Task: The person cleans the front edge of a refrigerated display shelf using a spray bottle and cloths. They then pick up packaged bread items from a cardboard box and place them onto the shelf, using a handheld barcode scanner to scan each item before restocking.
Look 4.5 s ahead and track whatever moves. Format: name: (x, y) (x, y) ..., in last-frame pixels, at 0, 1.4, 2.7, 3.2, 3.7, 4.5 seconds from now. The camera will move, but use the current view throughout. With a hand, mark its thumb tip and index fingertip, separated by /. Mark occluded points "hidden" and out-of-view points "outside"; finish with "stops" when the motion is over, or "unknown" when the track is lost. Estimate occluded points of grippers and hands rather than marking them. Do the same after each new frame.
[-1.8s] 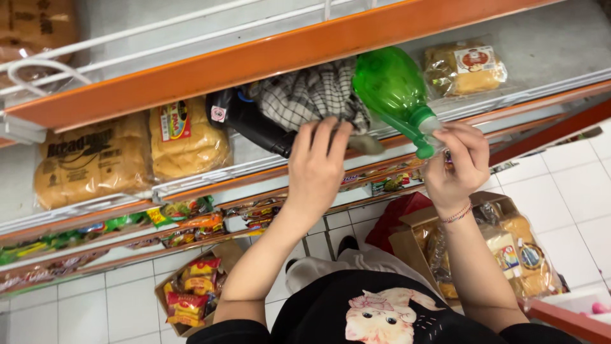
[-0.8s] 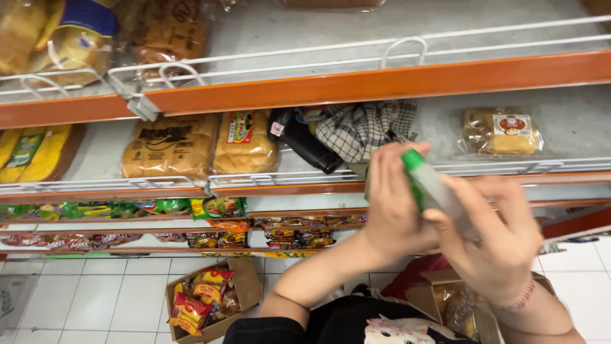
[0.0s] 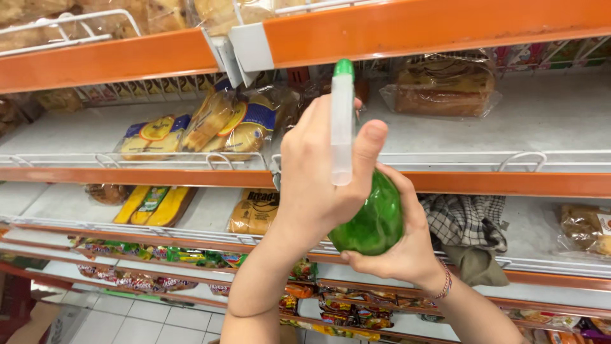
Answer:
green spray bottle: (363, 196) outside outside outside (528, 304) (309, 268)
left hand: (383, 122)/(355, 108) outside outside outside (584, 262)/(541, 233) (304, 221)/(296, 210)
right hand: (347, 256)/(373, 168) outside outside outside (491, 342)/(524, 275) (306, 313)/(321, 245)

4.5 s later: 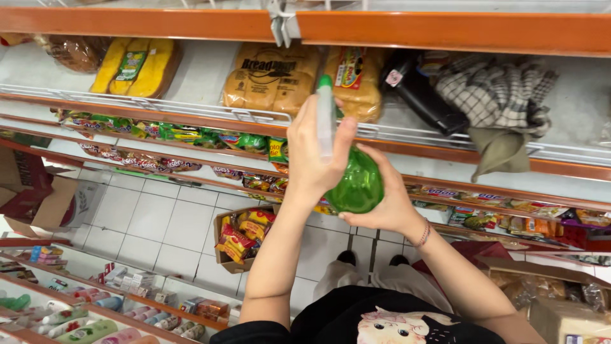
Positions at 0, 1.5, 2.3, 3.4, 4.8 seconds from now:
green spray bottle: (351, 172) (543, 256) outside outside (597, 187)
left hand: (352, 117)/(338, 105) (599, 241)/(588, 216) outside (571, 223)/(574, 222) (510, 179)/(493, 161)
right hand: (343, 216)/(360, 146) (488, 256)/(536, 237) outside outside (546, 201)/(564, 186)

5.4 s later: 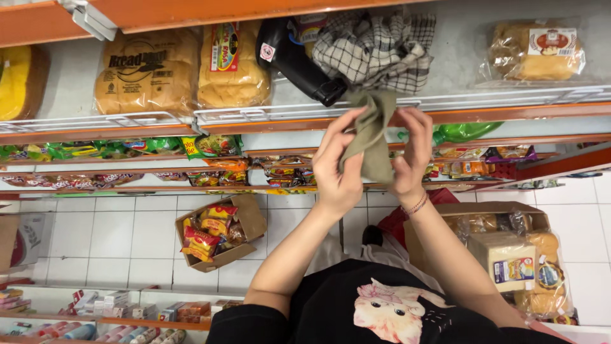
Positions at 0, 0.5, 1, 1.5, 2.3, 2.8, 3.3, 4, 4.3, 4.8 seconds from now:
olive green cloth: (370, 136) (323, 173) (288, 158) (277, 161) (89, 69) outside outside outside outside hidden
left hand: (358, 148)/(363, 141) (307, 162)/(309, 158) (212, 139)/(219, 136) (228, 168)/(214, 125) (110, 122)/(87, 74) unknown
right hand: (396, 157)/(401, 110) (351, 180)/(336, 143) (321, 162)/(329, 153) (283, 128)/(271, 136) (265, 49)/outside unknown

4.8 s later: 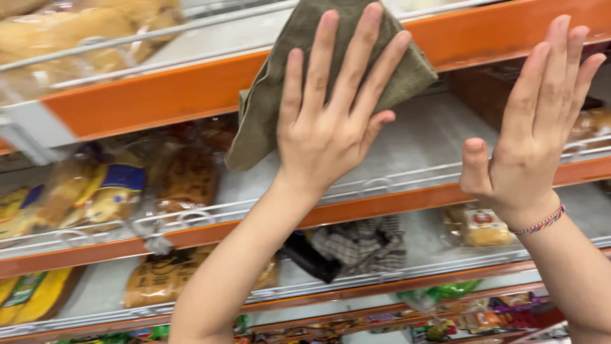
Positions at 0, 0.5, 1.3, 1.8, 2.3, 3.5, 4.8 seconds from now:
olive green cloth: (325, 76) (539, 53) outside outside (502, 61) (180, 107) outside
left hand: (395, 108)/(398, 32) outside outside outside (514, 79)/(553, 13) (212, 105)/(179, 51) outside/(516, 336)
right hand: (472, 133)/(542, 45) outside outside outside outside (324, 155)/(331, 62) outside

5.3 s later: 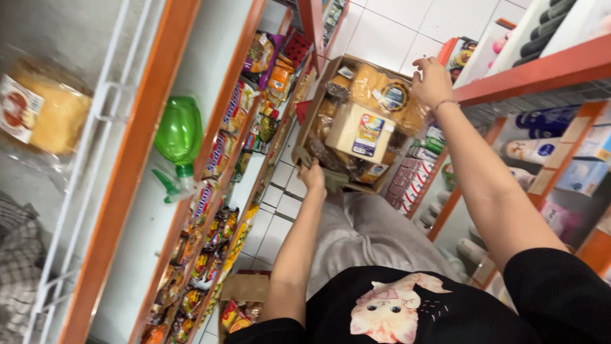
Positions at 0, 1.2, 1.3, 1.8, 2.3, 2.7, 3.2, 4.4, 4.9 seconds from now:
olive green cloth: (320, 172) (294, 168) (295, 170) (299, 184) (306, 193) (306, 197) (308, 217) (323, 325) outside
cardboard box of packaged bread: (363, 126) (343, 131) (340, 130) (338, 138) (336, 145) (334, 157) (329, 180) (305, 299) (305, 308)
left hand: (316, 150)/(309, 149) (295, 167)/(290, 166) (293, 167)/(288, 167) (301, 180)/(295, 183) (307, 189)/(302, 189) (310, 195)/(304, 198) (314, 212)/(305, 217) (320, 324)/(321, 322) (317, 341)/(317, 340)
right hand: (414, 73)/(413, 64) (355, 78)/(349, 80) (351, 82)/(345, 80) (342, 88)/(335, 90) (329, 97)/(327, 97) (325, 115)/(318, 116) (316, 141)/(308, 135) (266, 263)/(264, 262) (269, 262)/(267, 260)

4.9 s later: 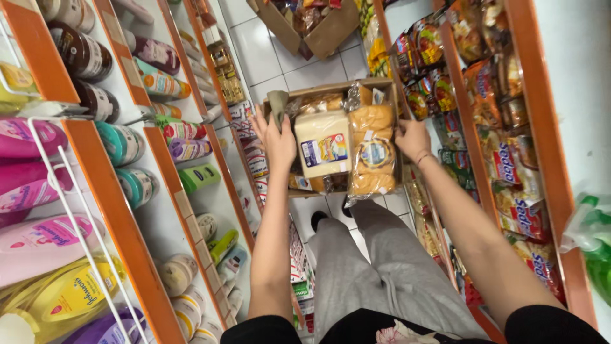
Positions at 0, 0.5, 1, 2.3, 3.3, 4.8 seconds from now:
olive green cloth: (278, 105) (502, 136) hidden hidden hidden hidden
cardboard box of packaged bread: (336, 141) (417, 207) (417, 207) hidden hidden hidden
left hand: (286, 118)/(279, 108) (503, 151)/(491, 100) unknown
right hand: (397, 129)/(397, 124) (495, 176)/(495, 162) unknown

